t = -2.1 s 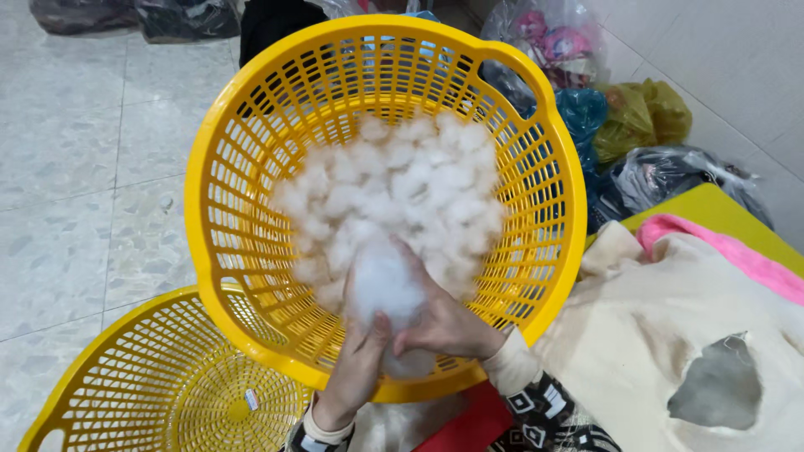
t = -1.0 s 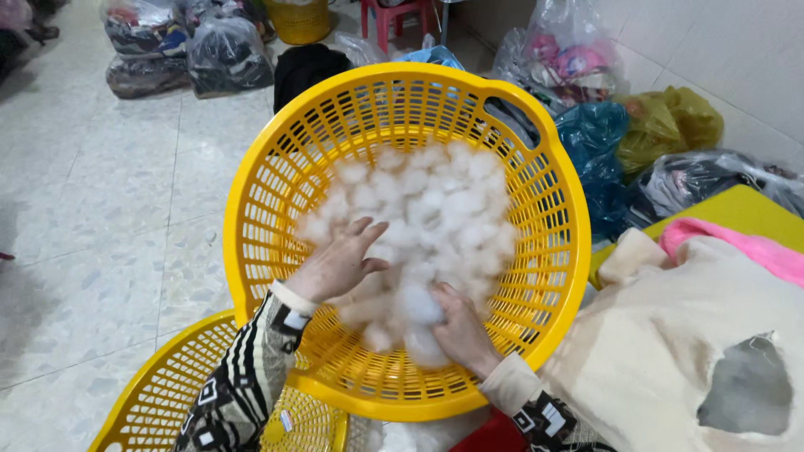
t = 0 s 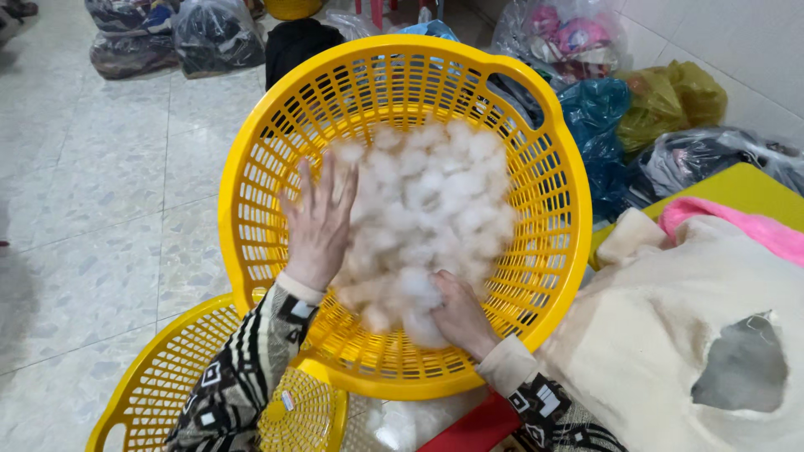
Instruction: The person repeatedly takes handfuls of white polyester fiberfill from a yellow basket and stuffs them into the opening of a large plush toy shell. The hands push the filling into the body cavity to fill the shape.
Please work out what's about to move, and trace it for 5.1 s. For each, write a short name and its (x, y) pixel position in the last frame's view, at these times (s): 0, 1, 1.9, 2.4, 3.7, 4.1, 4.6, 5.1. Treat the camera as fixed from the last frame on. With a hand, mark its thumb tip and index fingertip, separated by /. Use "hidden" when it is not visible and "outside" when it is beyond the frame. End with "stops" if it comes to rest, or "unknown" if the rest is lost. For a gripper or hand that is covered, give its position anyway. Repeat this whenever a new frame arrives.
white fiberfill clump: (421, 305) (412, 320) (401, 310) (390, 317) (430, 296) (416, 303) (402, 318) (399, 305)
left hand: (355, 241)/(357, 182) (417, 320)/(414, 307) (408, 318)/(370, 274) (386, 310)/(386, 292) (351, 294)/(321, 238) (432, 334)/(412, 293) (401, 332)/(403, 317) (403, 324)/(380, 279)
right hand: (431, 309)/(418, 286) (426, 307)/(431, 276) (463, 278)/(464, 247) (567, 291)/(572, 283) (429, 299)/(430, 285) (442, 300)/(427, 268) (576, 260)/(580, 250) (422, 326)/(427, 250)

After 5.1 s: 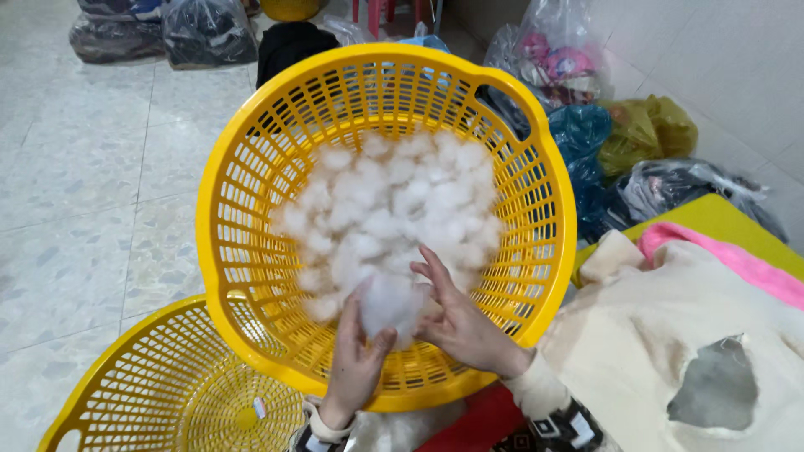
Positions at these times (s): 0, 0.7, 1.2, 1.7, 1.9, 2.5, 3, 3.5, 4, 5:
white fiberfill clump: (392, 306) (399, 325) (411, 314) (419, 336) (417, 341) (391, 313) (392, 335) (386, 322) (409, 322) (407, 308)
left hand: (395, 326)/(374, 279) (316, 335)/(312, 329) (416, 339)/(380, 269) (425, 333)/(419, 320) (421, 332)/(418, 324) (396, 320)/(371, 279) (401, 325)/(404, 318) (368, 311)/(371, 284) (380, 313)/(404, 295) (401, 323)/(397, 300)
right hand: (414, 329)/(423, 252) (426, 326)/(410, 314) (417, 324)/(407, 293) (424, 306)/(424, 283) (519, 259)/(507, 265) (436, 309)/(433, 270) (559, 268)/(563, 269) (440, 306)/(435, 264) (405, 330)/(396, 324) (421, 319)/(419, 291)

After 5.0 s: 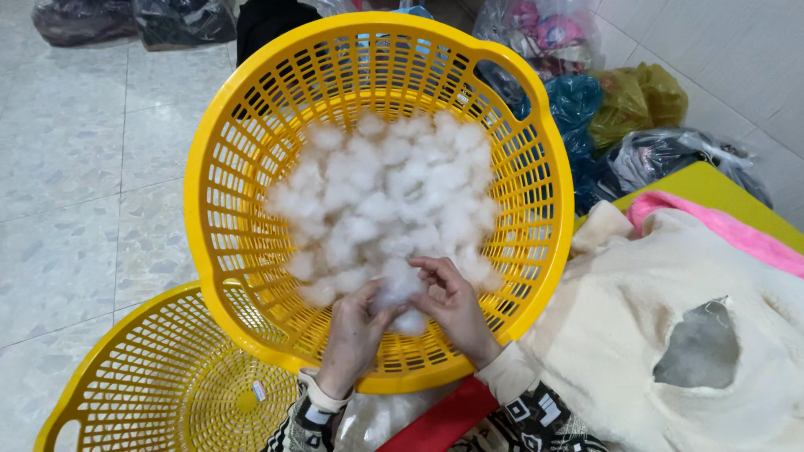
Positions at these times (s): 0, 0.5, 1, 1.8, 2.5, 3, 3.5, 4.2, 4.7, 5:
white fiberfill clump: (401, 293) (397, 310) (403, 304) (400, 291) (411, 319) (399, 302) (418, 300) (308, 309) hidden hidden
left hand: (396, 308)/(391, 285) (391, 310)/(384, 294) (388, 307)/(382, 297) (401, 317)/(368, 258) (402, 317)/(410, 314) (394, 308)/(392, 301) (306, 287)/(305, 264) (310, 296)/(318, 285) (424, 376)/(416, 302) (470, 413)/(469, 334)
right hand: (416, 303)/(413, 276) (555, 261)/(563, 271) (409, 303)/(403, 294) (416, 294)/(410, 293) (563, 244)/(577, 218) (413, 322)/(406, 309) (426, 307)/(436, 313) (429, 296)/(426, 296) (467, 293)/(475, 257) (546, 354)/(564, 328)

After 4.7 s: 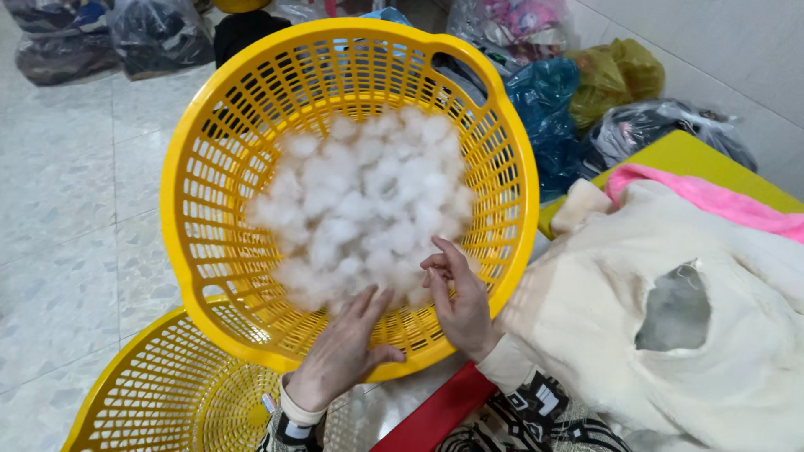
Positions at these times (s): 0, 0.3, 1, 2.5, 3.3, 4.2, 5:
white fiberfill clump: hidden hidden (677, 315) (727, 344) (718, 350) (641, 257) (345, 250)
cream and pink plush toy shell: (666, 289) (666, 289) (681, 327) (711, 338) (712, 344) (714, 346) (666, 293)
left hand: (401, 359)/(386, 289) (446, 388)/(439, 312) (636, 271)/(607, 235) (714, 339)/(722, 338) (701, 390)/(732, 346) (628, 220)/(626, 210) (364, 280)/(321, 200)
right hand: (431, 273)/(434, 237) (508, 320)/(518, 292) (693, 358)/(720, 336) (676, 398)/outside (663, 388)/(799, 350) (675, 395)/(741, 341) (365, 238)/(361, 233)

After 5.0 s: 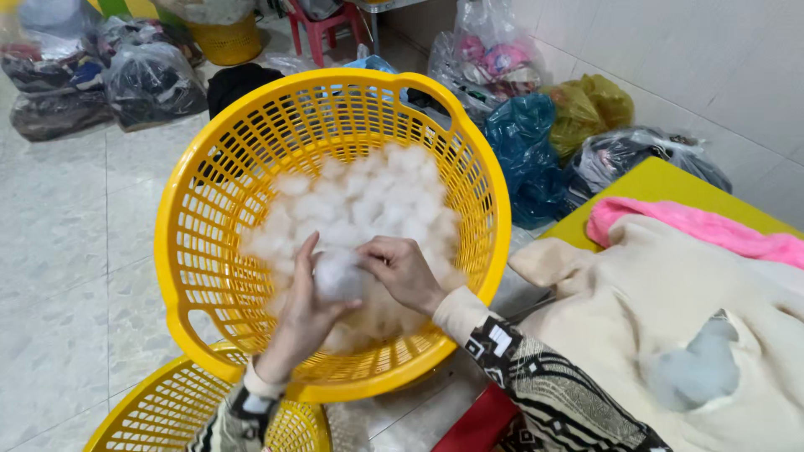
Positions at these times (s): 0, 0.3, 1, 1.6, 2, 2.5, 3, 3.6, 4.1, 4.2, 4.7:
white fiberfill clump: (339, 276) (368, 314) (342, 310) (349, 300) (358, 280) (346, 289) (359, 304) (359, 303) (354, 308) (360, 306) (352, 300)
left hand: (358, 306)/(315, 227) (357, 311)/(361, 289) (352, 303)/(327, 282) (325, 300)/(321, 293) (203, 318)/(188, 313) (357, 302)/(316, 258) (342, 328)/(347, 302) (370, 319)/(346, 288) (369, 313)/(361, 306) (353, 309)/(357, 301) (333, 304)/(302, 269)
right hand: (358, 263)/(354, 259) (368, 280)/(364, 282) (345, 293)/(336, 236) (358, 305)/(347, 299) (368, 290)/(357, 280) (376, 278)/(355, 272) (434, 230)/(428, 231) (370, 290)/(361, 274) (460, 182)/(461, 186) (399, 189)/(396, 165) (354, 311)/(340, 290)

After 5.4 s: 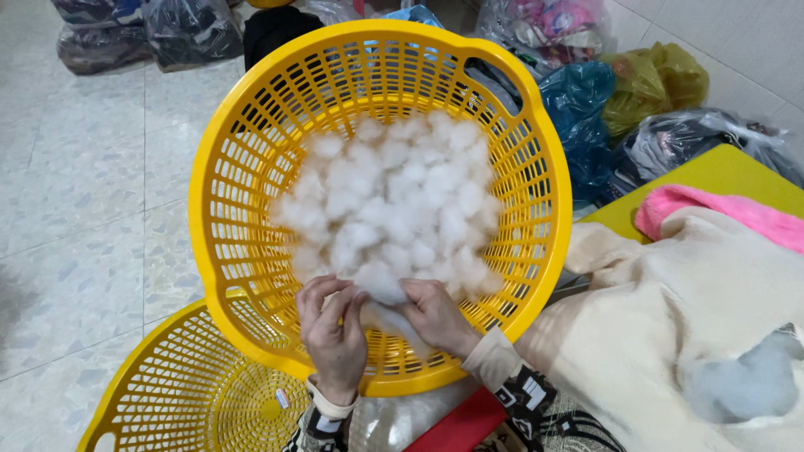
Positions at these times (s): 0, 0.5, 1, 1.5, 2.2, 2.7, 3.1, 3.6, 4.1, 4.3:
white fiberfill clump: (384, 298) (366, 310) (398, 272) (417, 288) (390, 286) (383, 305) (411, 289) (405, 282) (367, 297) (364, 295)
left hand: (362, 297)/(357, 289) (283, 319)/(286, 316) (404, 293)/(370, 240) (397, 308)/(405, 287) (383, 298)/(385, 272) (371, 297)/(371, 291) (295, 283)/(287, 258) (413, 304)/(413, 284) (379, 305)/(377, 292) (371, 296)/(371, 287)
right hand: (395, 305)/(387, 299) (403, 316)/(396, 313) (400, 299)/(402, 277) (433, 271)/(430, 275) (413, 300)/(425, 238) (394, 301)/(410, 302) (421, 286)/(421, 276) (428, 297)/(430, 261) (600, 221)/(598, 222) (422, 255)/(432, 186)

